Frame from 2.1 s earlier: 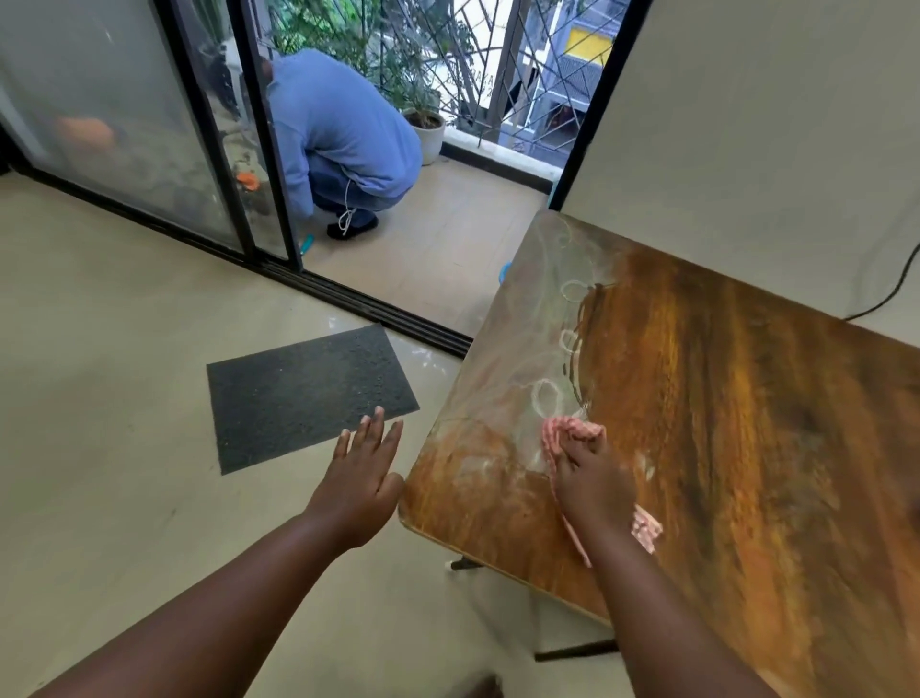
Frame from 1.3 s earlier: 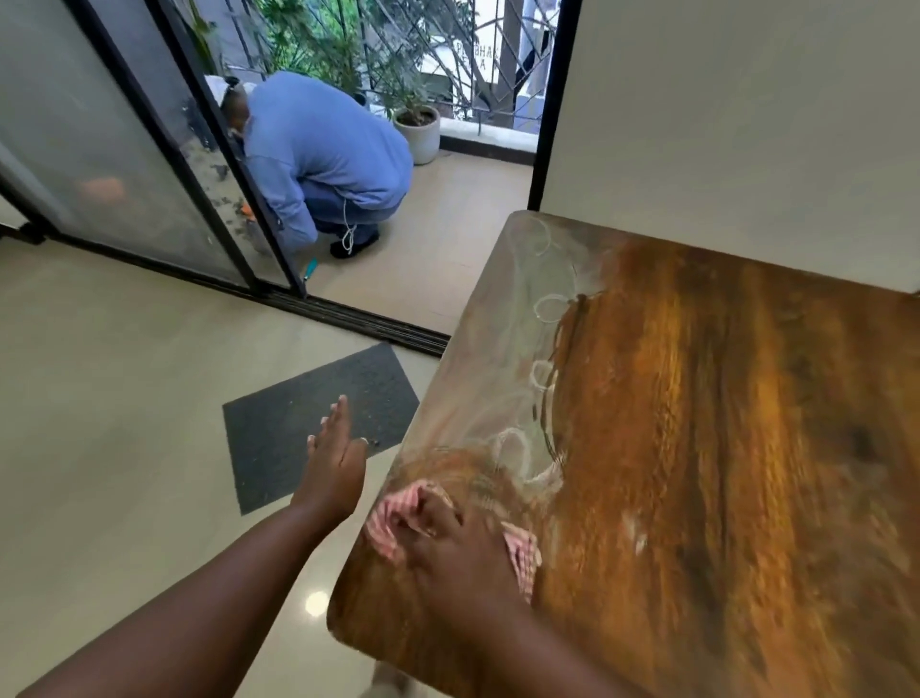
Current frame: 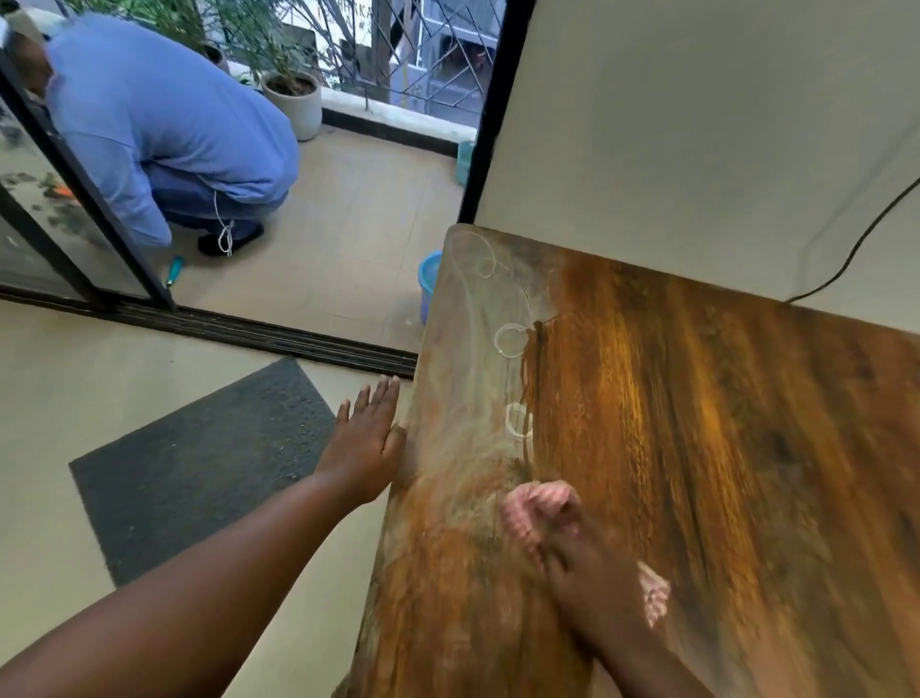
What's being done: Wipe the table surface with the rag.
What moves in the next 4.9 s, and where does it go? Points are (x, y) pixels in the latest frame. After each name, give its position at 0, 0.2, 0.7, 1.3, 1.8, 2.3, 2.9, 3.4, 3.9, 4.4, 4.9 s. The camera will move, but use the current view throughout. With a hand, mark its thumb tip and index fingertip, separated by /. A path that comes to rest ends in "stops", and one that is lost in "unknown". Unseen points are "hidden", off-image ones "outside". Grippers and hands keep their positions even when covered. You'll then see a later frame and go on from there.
red and white checkered rag: (540, 502) (526, 407) (553, 370) (473, 368) (429, 405) (498, 404) (569, 406) (587, 332) (580, 295) (566, 263) (610, 265)
left hand: (402, 421)/(394, 376) (409, 422)/(399, 379) (438, 384)/(420, 346) (390, 377)/(377, 363) (393, 414)/(381, 386) (421, 440)/(398, 392) (449, 417)/(418, 372) (490, 359)/(459, 318) (505, 293)/(484, 261) (505, 293)/(490, 257) (499, 298)/(489, 257)
right hand: (547, 553)/(525, 527) (514, 428)/(513, 399) (541, 386)/(544, 364) (470, 388)/(464, 363) (436, 431)/(421, 404) (504, 428)/(491, 409) (563, 431)/(558, 406) (578, 348)/(578, 329) (580, 307)/(576, 295) (563, 267)/(563, 258) (597, 268)/(599, 272)

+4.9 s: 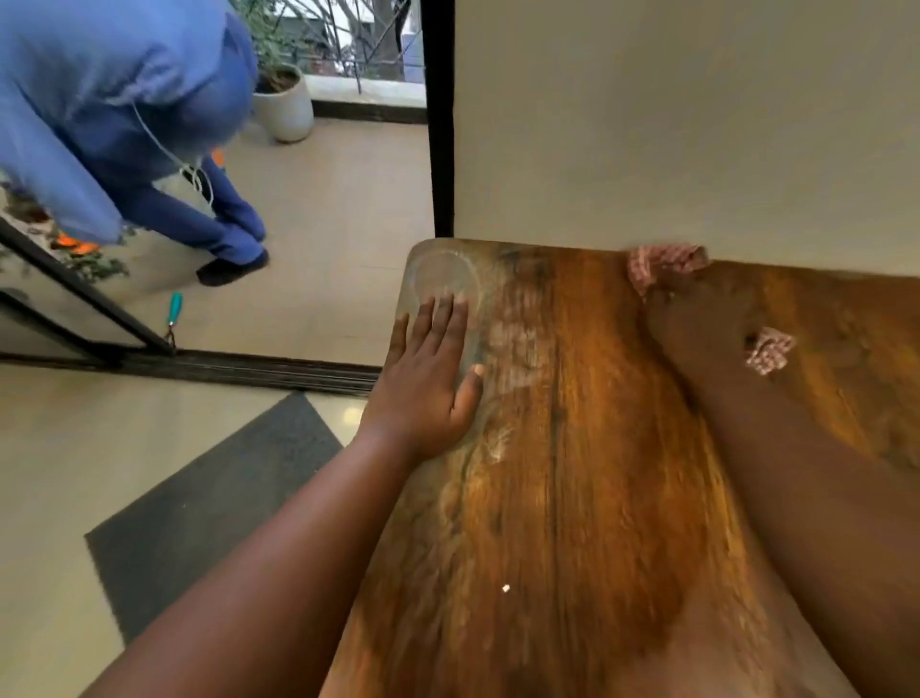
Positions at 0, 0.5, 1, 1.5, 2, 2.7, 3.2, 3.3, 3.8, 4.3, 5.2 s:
red and white checkered rag: (666, 263) (591, 272) (446, 238) (556, 269) (705, 515) (377, 444) (389, 357) (376, 484) (352, 435) (386, 396) (491, 321)
left hand: (479, 364)/(460, 295) (479, 362)/(460, 292) (472, 365)/(442, 285) (366, 386)/(315, 321) (351, 546)/(323, 451) (313, 550)/(301, 458) (337, 503)/(315, 436) (332, 486)/(305, 426) (379, 502)/(304, 421) (401, 517)/(303, 425) (437, 526)/(358, 414)
right hand: (644, 273)/(649, 273) (591, 290)/(585, 273) (462, 251)/(451, 226) (548, 282)/(546, 258) (680, 569)/(663, 485) (385, 484)/(354, 445) (398, 380)/(380, 343) (398, 509)/(355, 478) (356, 464)/(339, 452) (397, 404)/(379, 396) (510, 346)/(497, 317)

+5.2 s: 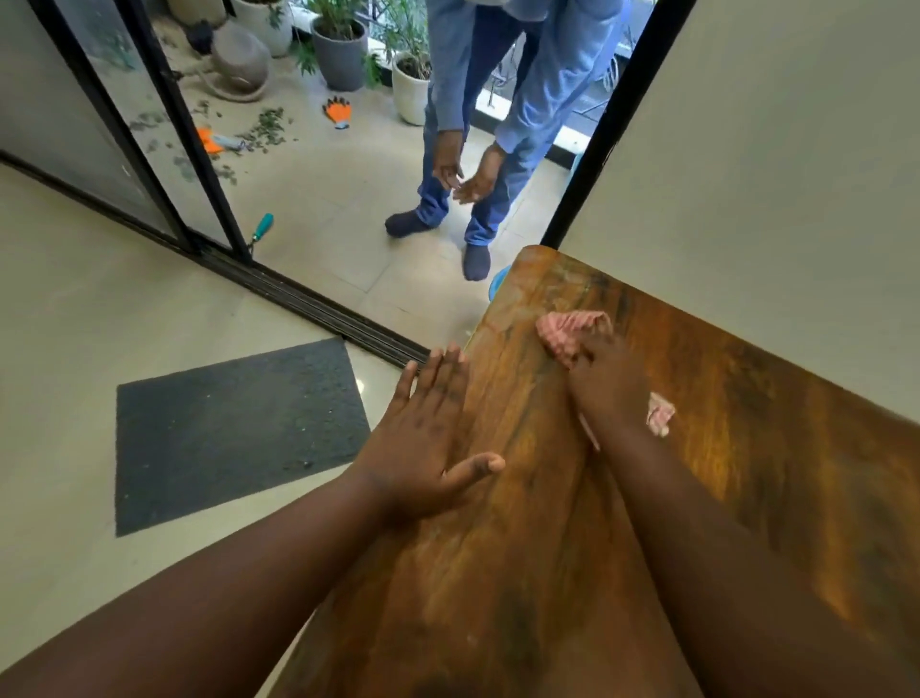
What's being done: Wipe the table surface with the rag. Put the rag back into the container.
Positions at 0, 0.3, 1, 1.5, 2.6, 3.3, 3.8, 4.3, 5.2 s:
red and white checkered rag: (572, 330) (570, 262) (450, 375) (300, 661) outside hidden hidden hidden hidden
left hand: (499, 455)/(461, 352) (499, 452)/(460, 352) (450, 397)/(386, 346) (355, 567)/(335, 448) outside unknown
right hand: (581, 355)/(577, 329) (579, 272)/(583, 259) (453, 408)/(438, 375) outside/(270, 665) outside unknown

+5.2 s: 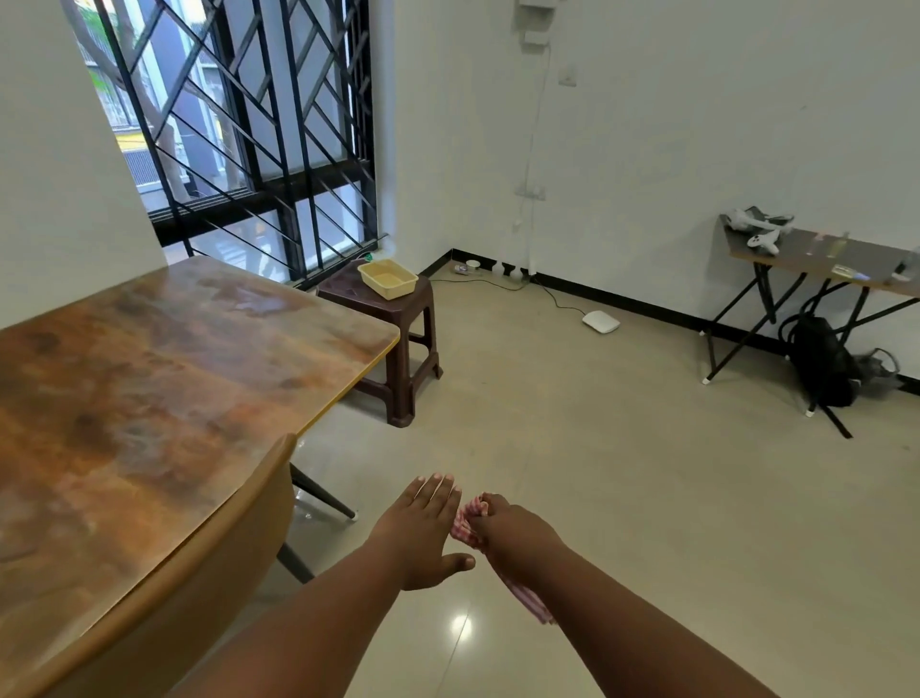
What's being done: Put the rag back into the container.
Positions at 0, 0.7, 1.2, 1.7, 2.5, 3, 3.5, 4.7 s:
red and white checkered rag: (470, 522) (451, 445) (479, 390) (485, 361) (453, 298) (450, 266) (419, 250) (391, 281)
left hand: (477, 557)/(463, 479) (458, 454)/(440, 407) (487, 385)/(463, 356) (493, 357)/(467, 340) (456, 290)/(437, 283) (456, 266)/(439, 254) (427, 247)/(404, 243) (382, 259)/(359, 261)
right hand: (473, 540)/(473, 516) (452, 450)/(455, 439) (482, 397)/(478, 389) (489, 365)/(482, 359) (458, 301)/(450, 298) (455, 267)/(446, 265) (424, 249)/(415, 250) (379, 273)/(373, 272)

